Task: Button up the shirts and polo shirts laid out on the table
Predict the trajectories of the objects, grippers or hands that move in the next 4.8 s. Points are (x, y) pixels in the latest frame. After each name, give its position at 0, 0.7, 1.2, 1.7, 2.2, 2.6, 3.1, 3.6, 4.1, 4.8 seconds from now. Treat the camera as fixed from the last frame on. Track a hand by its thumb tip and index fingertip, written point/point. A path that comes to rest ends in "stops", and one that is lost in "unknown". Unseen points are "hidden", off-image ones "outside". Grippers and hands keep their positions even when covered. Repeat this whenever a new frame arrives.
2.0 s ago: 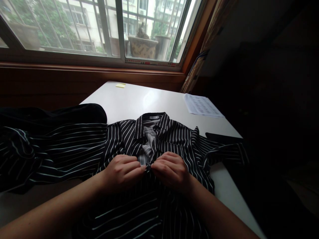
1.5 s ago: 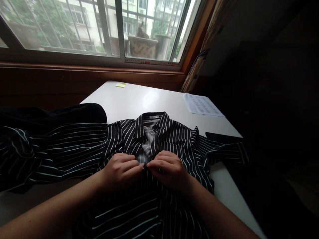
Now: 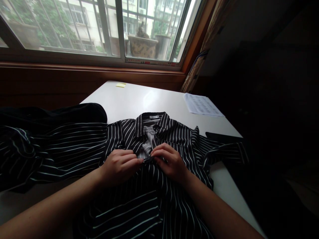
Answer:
left hand: (140, 164)/(142, 163) (139, 161)/(140, 162) (132, 150)/(131, 152) (131, 151)/(131, 152) (132, 152)/(132, 151) (132, 151)/(132, 151) (132, 151)/(133, 151) (134, 151)/(138, 145) (134, 151)/(140, 149) (134, 151)/(140, 149)
right hand: (155, 158)/(152, 157) (156, 158)/(152, 158) (163, 156)/(158, 155) (169, 149)/(165, 147) (164, 152)/(158, 148) (159, 152)/(155, 151) (159, 152)/(155, 152) (158, 155)/(154, 154) (159, 154)/(155, 152) (162, 149)/(159, 149)

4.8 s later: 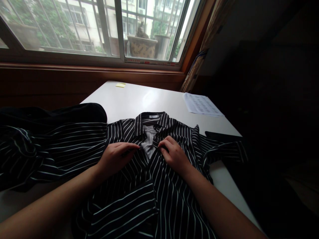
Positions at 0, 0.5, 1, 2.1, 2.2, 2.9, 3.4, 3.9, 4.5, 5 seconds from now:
black shirt with white stripes: (151, 169) (152, 170) (151, 170) (148, 171) (148, 171) (149, 171) (147, 173) stops
left hand: (134, 150)/(139, 148) (140, 169)/(153, 165) (144, 197)/(127, 196) (140, 168)/(146, 157) (140, 168)/(145, 156) (144, 169)/(150, 158) (142, 167)/(142, 169) (140, 170)/(140, 171) (141, 167)/(140, 169) (141, 170)/(142, 169)
right hand: (162, 148)/(159, 148) (163, 145)/(160, 146) (163, 145)/(160, 145) (151, 167)/(145, 163) (151, 166)/(146, 162) (153, 161)/(148, 164) (155, 166)/(148, 168) (154, 169)/(147, 170) (150, 169)/(145, 168) (149, 170)/(147, 170)

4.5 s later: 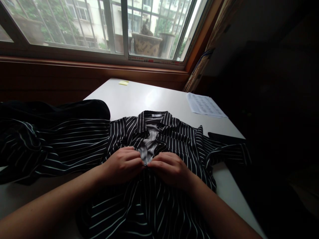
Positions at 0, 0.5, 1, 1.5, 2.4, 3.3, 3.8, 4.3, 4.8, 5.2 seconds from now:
black shirt with white stripes: (149, 173) (149, 174) (149, 174) (149, 173) (149, 173) (148, 173) (149, 173) (150, 170) (151, 163) (152, 163)
left hand: (144, 166)/(142, 167) (144, 168)/(145, 167) (145, 171)/(142, 172) (143, 167)/(141, 170) (144, 167)/(144, 166) (144, 166)/(140, 166) (145, 165)/(139, 165) (143, 158)/(134, 160) (136, 141)/(131, 144) (139, 154)/(146, 148)
right hand: (153, 168)/(148, 167) (152, 168)/(149, 168) (152, 169)/(150, 169) (154, 165)/(151, 165) (155, 163)/(151, 163) (151, 170)/(144, 162) (153, 165)/(148, 164) (159, 155)/(156, 155) (171, 143)/(168, 142) (170, 142)/(168, 141)

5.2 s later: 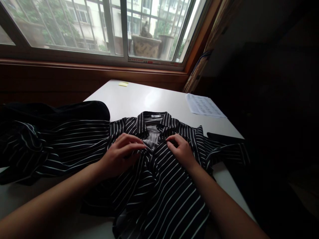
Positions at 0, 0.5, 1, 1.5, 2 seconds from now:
left hand: (139, 154)/(145, 148) (137, 175)/(120, 178) (141, 164)/(145, 164) (141, 164)/(147, 162) (142, 162)/(144, 161)
right hand: (169, 142)/(167, 141) (168, 143)/(165, 142) (170, 142)/(165, 140) (153, 159)/(149, 159) (158, 157)/(153, 160)

